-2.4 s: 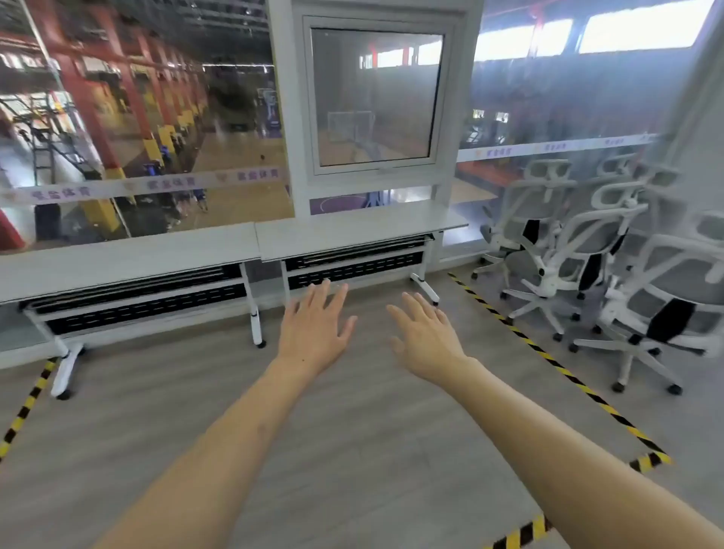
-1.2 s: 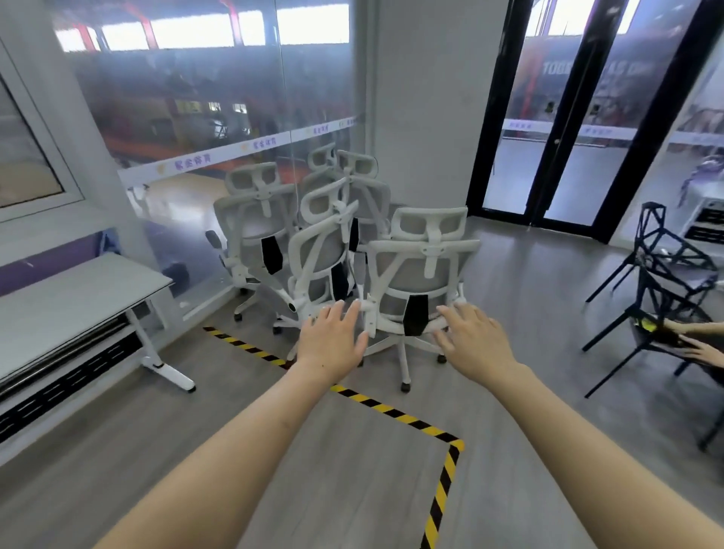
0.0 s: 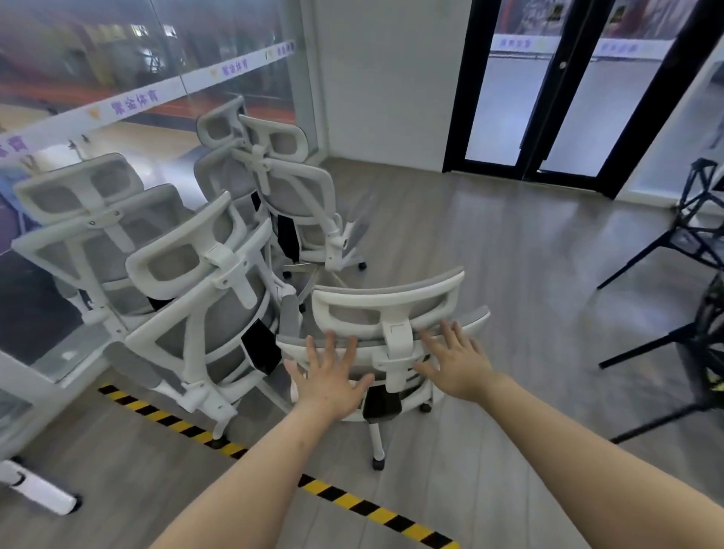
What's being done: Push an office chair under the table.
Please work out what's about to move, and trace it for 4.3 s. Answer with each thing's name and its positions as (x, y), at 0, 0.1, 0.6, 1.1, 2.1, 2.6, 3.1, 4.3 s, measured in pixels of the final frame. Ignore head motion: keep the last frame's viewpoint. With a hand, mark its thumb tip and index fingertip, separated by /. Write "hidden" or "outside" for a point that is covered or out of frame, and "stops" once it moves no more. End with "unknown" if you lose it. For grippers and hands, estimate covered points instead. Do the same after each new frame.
white mesh office chair: (385, 362) (385, 364) (391, 414) outside hidden hidden hidden hidden
left hand: (372, 371)/(352, 335) (373, 375)/(352, 338) (384, 461)/(355, 412) outside unknown
right hand: (414, 360)/(420, 325) (414, 368)/(422, 328) (442, 451)/(439, 398) outside unknown

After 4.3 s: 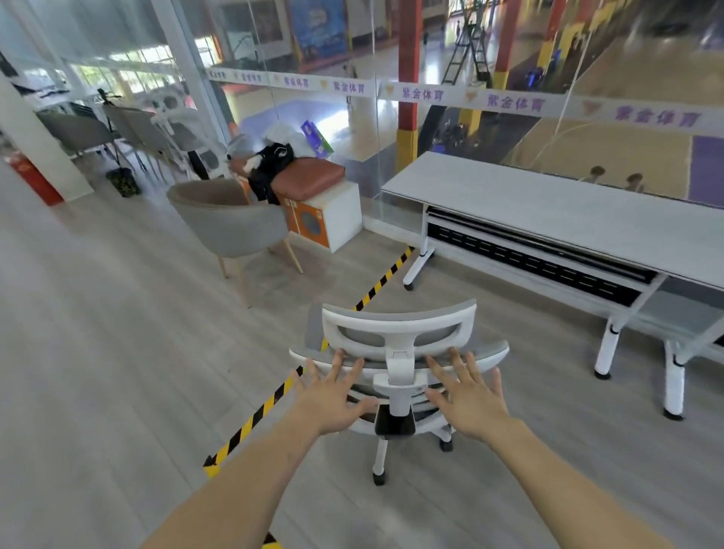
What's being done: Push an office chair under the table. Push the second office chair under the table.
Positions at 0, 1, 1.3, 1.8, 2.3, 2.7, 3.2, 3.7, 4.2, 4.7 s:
white mesh office chair: (396, 383) (389, 287) (380, 273) (442, 301) stops
left hand: (378, 396)/(361, 358) (351, 243)/(351, 227) (405, 255)/(412, 236) outside outside unknown
right hand: (429, 384)/(431, 353) (388, 251)/(396, 232) (438, 262)/(447, 257) outside unknown

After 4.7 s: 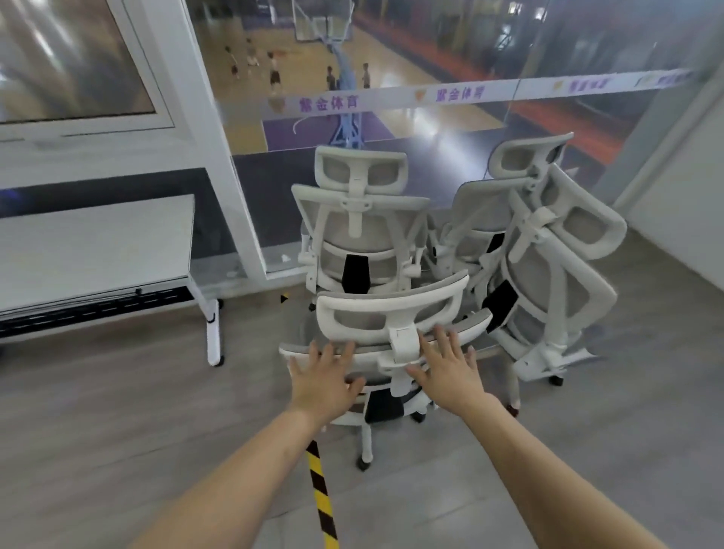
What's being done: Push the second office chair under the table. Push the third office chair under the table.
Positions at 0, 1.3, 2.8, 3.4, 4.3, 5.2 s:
white mesh office chair: (385, 364) (185, 534) outside outside outside hidden
left hand: (362, 376)/(349, 339) outside unknown
right hand: (409, 362)/(421, 330) outside outside outside outside outside

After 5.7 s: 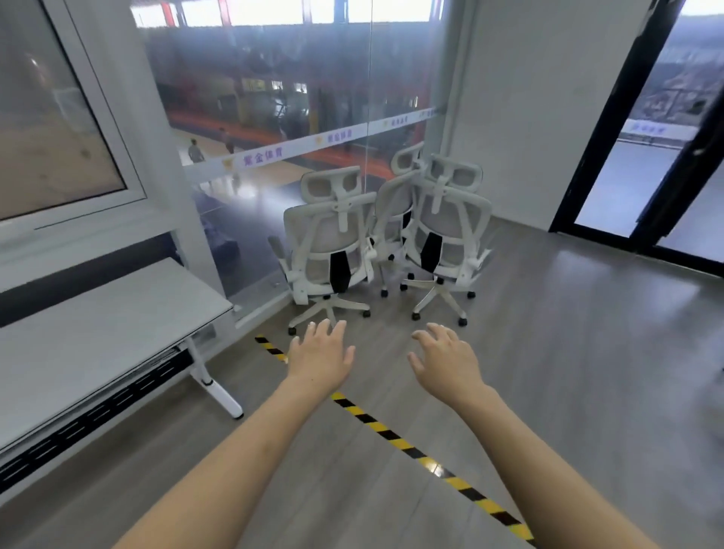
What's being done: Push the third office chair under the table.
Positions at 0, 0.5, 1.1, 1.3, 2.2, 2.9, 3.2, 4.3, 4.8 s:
white mesh office chair: (331, 249) (331, 249) (331, 249) (336, 248) (337, 253) (359, 282) (364, 306) outside outside
left hand: (351, 345)/(341, 319) (364, 245)/(356, 235) (344, 208)/(334, 205) (335, 201)/(326, 195) (337, 211)/(324, 203) (379, 247)/(360, 239) (394, 278)/(371, 271) outside outside
right hand: (411, 351)/(415, 333) (403, 247)/(404, 240) (373, 203)/(371, 198) (362, 197)/(360, 191) (352, 202)/(351, 193) (390, 232)/(381, 225) (403, 257)/(390, 248) (374, 515)/(331, 502) outside

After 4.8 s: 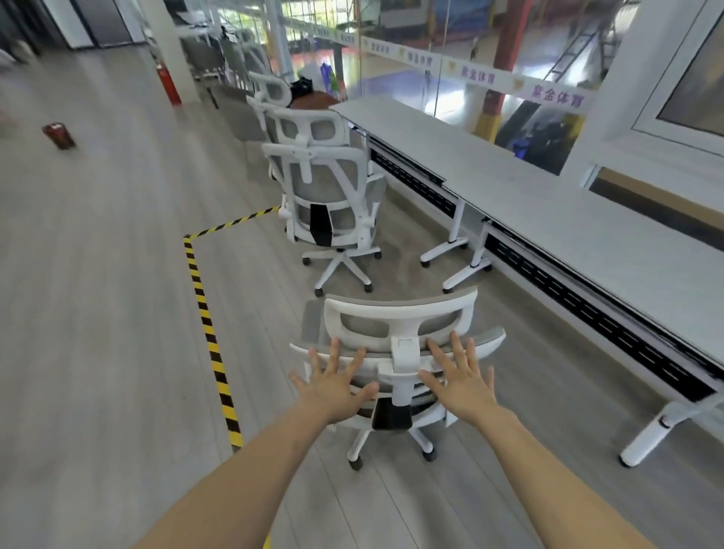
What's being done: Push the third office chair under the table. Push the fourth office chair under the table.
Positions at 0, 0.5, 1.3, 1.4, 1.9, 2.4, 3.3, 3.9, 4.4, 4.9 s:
white mesh office chair: (396, 376) (344, 305) (319, 263) (316, 262) (362, 290) stops
left hand: (378, 384)/(364, 349) (311, 292)/(308, 271) (303, 234)/(304, 229) (321, 241)/(324, 229) (628, 493)/(657, 459) unknown
right hand: (421, 371)/(430, 341) (352, 291)/(368, 272) (341, 254)/(353, 253) (364, 268)/(374, 267) outside unknown

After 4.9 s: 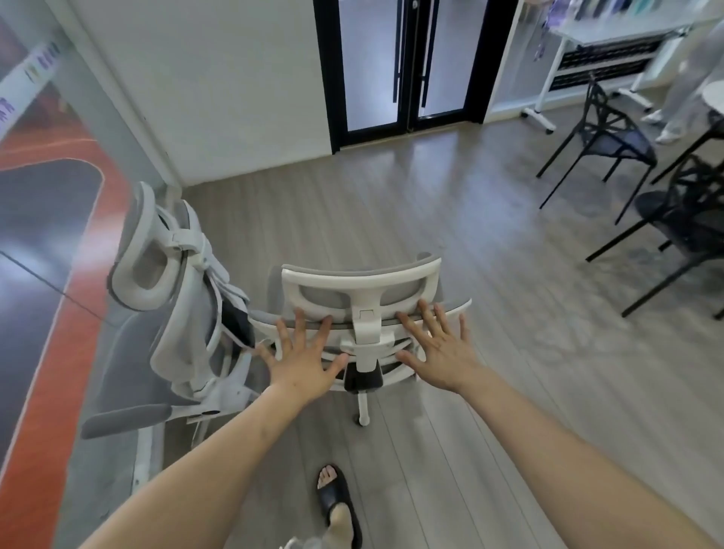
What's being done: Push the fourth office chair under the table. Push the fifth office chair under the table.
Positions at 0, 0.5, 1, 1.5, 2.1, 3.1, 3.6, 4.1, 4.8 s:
white mesh office chair: (362, 342) (459, 383) (617, 450) outside outside hidden hidden hidden hidden
left hand: (346, 352)/(326, 316) (458, 411)/(445, 359) (636, 462)/(638, 406) outside outside unknown
right hand: (399, 348)/(403, 309) (528, 431)/(540, 386) (719, 533)/outside outside unknown

